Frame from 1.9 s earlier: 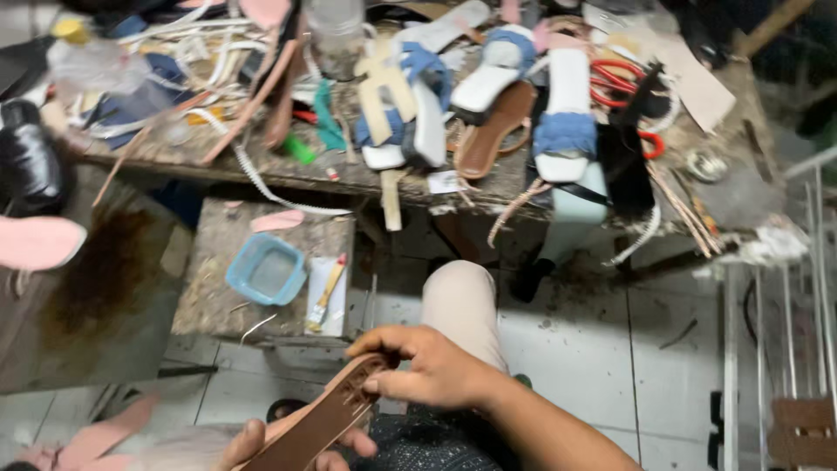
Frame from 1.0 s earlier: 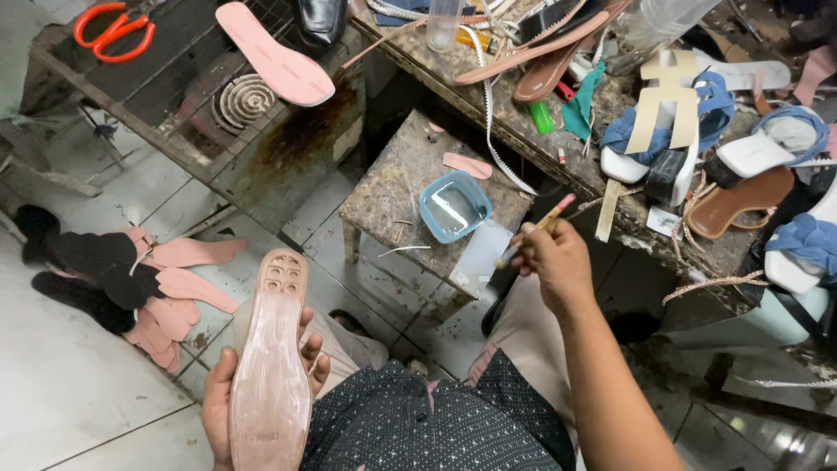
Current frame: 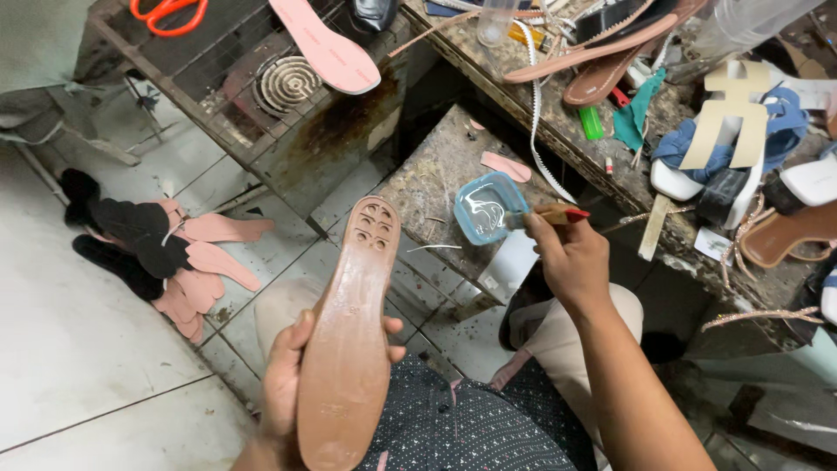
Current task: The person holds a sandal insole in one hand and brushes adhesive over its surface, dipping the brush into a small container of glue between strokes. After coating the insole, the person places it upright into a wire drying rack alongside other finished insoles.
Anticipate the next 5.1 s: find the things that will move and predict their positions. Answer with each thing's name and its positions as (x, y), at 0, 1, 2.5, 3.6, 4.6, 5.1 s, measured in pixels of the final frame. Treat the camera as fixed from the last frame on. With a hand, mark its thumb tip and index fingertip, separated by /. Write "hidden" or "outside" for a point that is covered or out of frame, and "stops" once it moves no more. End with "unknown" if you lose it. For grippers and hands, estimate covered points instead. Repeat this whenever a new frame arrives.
brown sandal sole: (351, 336) (401, 350) (399, 369) (406, 361) stops
red-tipped wooden glue brush: (549, 217) (559, 313) (537, 320) (503, 352) (499, 365) (486, 378)
left hand: (302, 312)/(365, 287) (354, 344)/(421, 279) (347, 353)/(428, 295) (371, 346)/(427, 283) (367, 341)/(418, 273) (369, 340)/(417, 276)
right hand: (531, 222)/(536, 220) (496, 317)/(503, 283) (477, 321)/(485, 291) (447, 345)/(464, 312) (444, 347)/(462, 315) (433, 360)/(450, 328)

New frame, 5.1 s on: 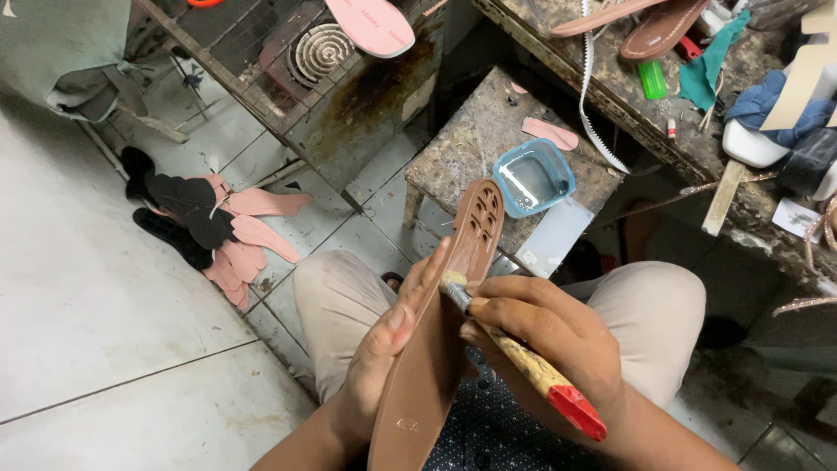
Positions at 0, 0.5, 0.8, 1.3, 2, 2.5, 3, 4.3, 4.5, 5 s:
brown sandal sole: (434, 330) (436, 329) (430, 324) (433, 330) (432, 323) (405, 312) (387, 290) (452, 279) stops
red-tipped wooden glue brush: (521, 355) (504, 375) (521, 387) (517, 355) (498, 402) (602, 164) (581, 159) (548, 292) (531, 317) (515, 347)
left hand: (399, 311)/(450, 248) (402, 312)/(450, 245) (394, 293)/(446, 242) (399, 301)/(451, 240) (404, 296)/(449, 236) (357, 272)/(424, 249) (324, 275)/(399, 245) (387, 269)/(451, 212) (393, 279)/(447, 221) (388, 274)/(443, 217)
right hand: (464, 334)/(484, 302) (450, 355)/(471, 319) (456, 383)/(469, 342) (460, 329)/(479, 307) (441, 372)/(453, 350) (571, 166)/(575, 158) (557, 168)/(563, 172) (490, 294)/(497, 264) (474, 317)/(487, 287) (452, 343)/(469, 304)

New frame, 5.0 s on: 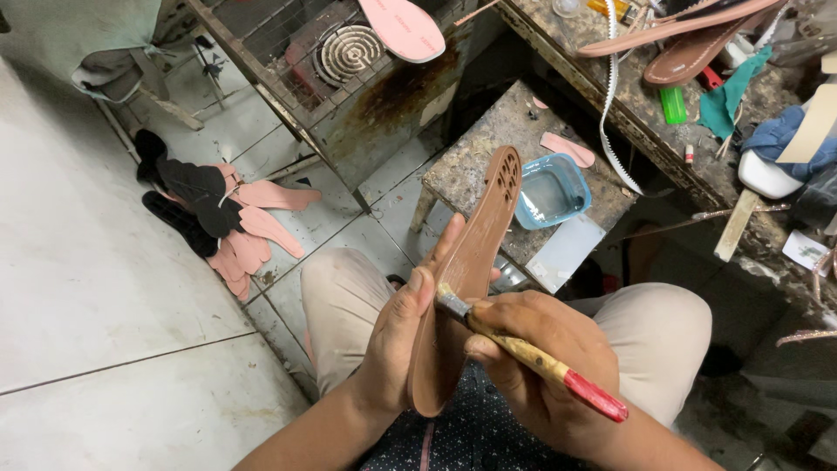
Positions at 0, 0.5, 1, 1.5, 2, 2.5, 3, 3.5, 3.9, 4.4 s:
brown sandal sole: (462, 281) (457, 299) (457, 301) (458, 297) (461, 295) (460, 289) (444, 286) (426, 233) (433, 225) (483, 287)
red-tipped wooden glue brush: (530, 353) (550, 341) (534, 351) (524, 367) (518, 395) (499, 416) (572, 355) (577, 181) (586, 180) (628, 245)
left hand: (406, 272)/(461, 221) (412, 266)/(472, 233) (419, 269)/(477, 234) (419, 267)/(472, 263) (427, 259)/(476, 233) (430, 254)/(475, 231) (408, 244)/(453, 228) (354, 229)/(419, 206) (436, 266)/(394, 195) (445, 324)/(429, 220)
right hand: (466, 345)/(486, 308) (492, 337)/(508, 307) (475, 346)/(492, 308) (465, 360)/(478, 322) (456, 386)/(465, 344) (447, 407)/(453, 366) (507, 349)/(506, 318) (561, 192)/(567, 186) (565, 194)/(572, 185) (611, 262)/(594, 242)

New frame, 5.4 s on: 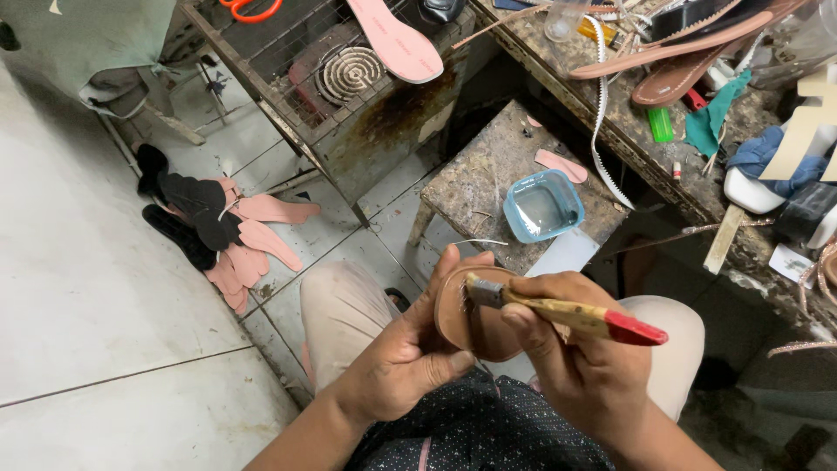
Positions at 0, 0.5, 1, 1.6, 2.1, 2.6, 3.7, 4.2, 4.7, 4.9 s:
brown sandal sole: (479, 317) (474, 318) (468, 319) (464, 320) (463, 322) (461, 322) (410, 289) (403, 306) stops
red-tipped wooden glue brush: (565, 311) (550, 326) (533, 351) (534, 346) (528, 354) (528, 366) (546, 253) (526, 248) (494, 273) (486, 280)
left hand: (472, 361)/(452, 248) (468, 362)/(456, 249) (464, 366)/(453, 250) (447, 353)/(457, 249) (454, 355)/(459, 251) (450, 349)/(456, 251) (373, 201)/(414, 146) (388, 222)/(443, 182) (381, 221)/(439, 182) (382, 216)/(425, 176)
right hand: (511, 318)/(521, 287) (497, 323)/(512, 295) (478, 346)/(494, 308) (486, 344)/(495, 302) (484, 349)/(490, 310) (485, 363)/(481, 322) (489, 249)/(502, 224) (477, 242)/(490, 212) (456, 272)/(456, 233) (456, 292)/(452, 256)

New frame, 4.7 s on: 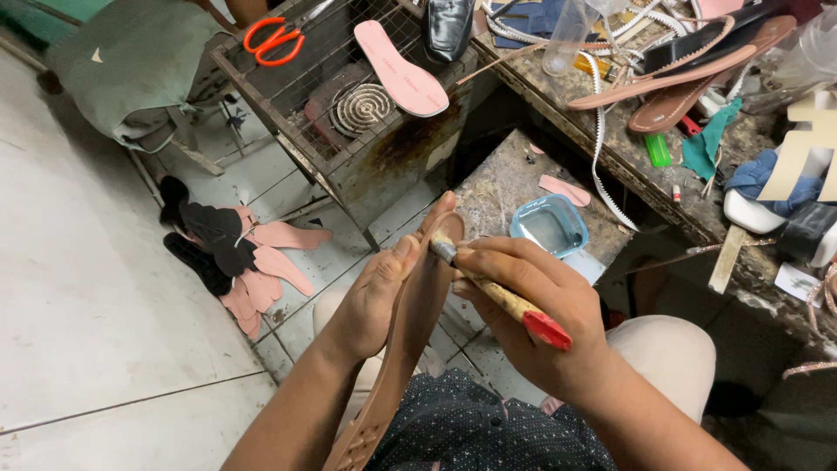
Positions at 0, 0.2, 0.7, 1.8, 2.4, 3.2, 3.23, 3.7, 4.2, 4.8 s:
brown sandal sole: (412, 334) (415, 331) (427, 342) (417, 350) (425, 353) (430, 364) (429, 364) (429, 363) (421, 366) (424, 368)
red-tipped wooden glue brush: (501, 293) (493, 300) (592, 232) (620, 259) (551, 317) (558, 304) (557, 303) (538, 318) (557, 304) (539, 317)
left hand: (393, 245)/(446, 208) (393, 241)/(433, 202) (390, 292)/(448, 281) (383, 311)/(424, 273) (399, 317)/(454, 314) (405, 338)/(451, 291) (405, 338)/(452, 290) (406, 336)/(450, 289) (396, 330)/(448, 297) (405, 338)/(446, 287)
right hand: (464, 292)/(464, 255) (464, 312)/(460, 277) (575, 236)/(580, 224) (611, 253)/(603, 250) (526, 320)/(523, 297) (523, 308)/(533, 283) (522, 309)/(532, 284) (497, 323)/(511, 295) (521, 310)/(531, 285) (504, 326)/(512, 296)

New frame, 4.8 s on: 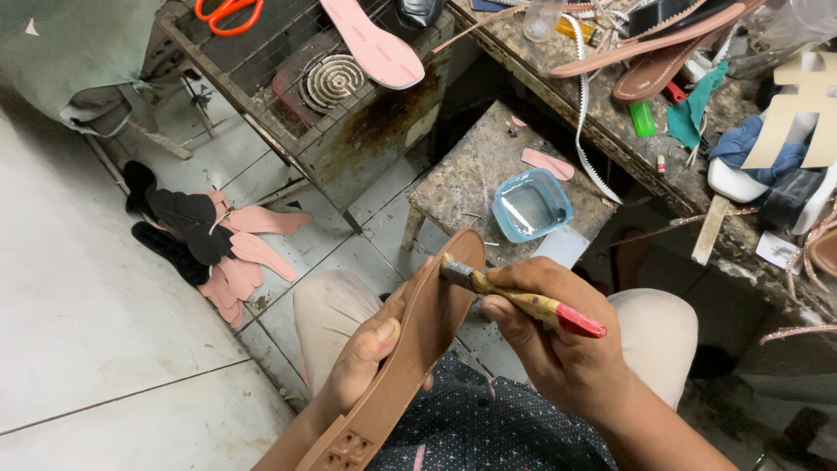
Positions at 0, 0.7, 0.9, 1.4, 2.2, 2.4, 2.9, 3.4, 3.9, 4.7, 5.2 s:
red-tipped wooden glue brush: (523, 298) (510, 320) (504, 327) (512, 332) (498, 337) (515, 308) (498, 326) (492, 342) (477, 389) (497, 351) (492, 373)
left hand: (387, 325)/(428, 269) (392, 321)/(432, 267) (391, 320)/(435, 265) (386, 307)/(431, 283) (388, 288)/(426, 248) (389, 302)/(427, 257) (392, 314)/(424, 260) (396, 313)/(424, 254) (393, 296)/(422, 239) (403, 288)/(434, 240) (404, 285)/(443, 235)
right hand: (488, 309)/(495, 278) (471, 330)/(479, 297) (466, 337)/(475, 306) (479, 347)/(470, 336) (457, 342)/(464, 310) (487, 308)/(496, 279) (472, 330)/(474, 298) (471, 349)/(468, 313) (455, 386)/(452, 354) (471, 354)/(474, 320) (464, 375)/(461, 340)

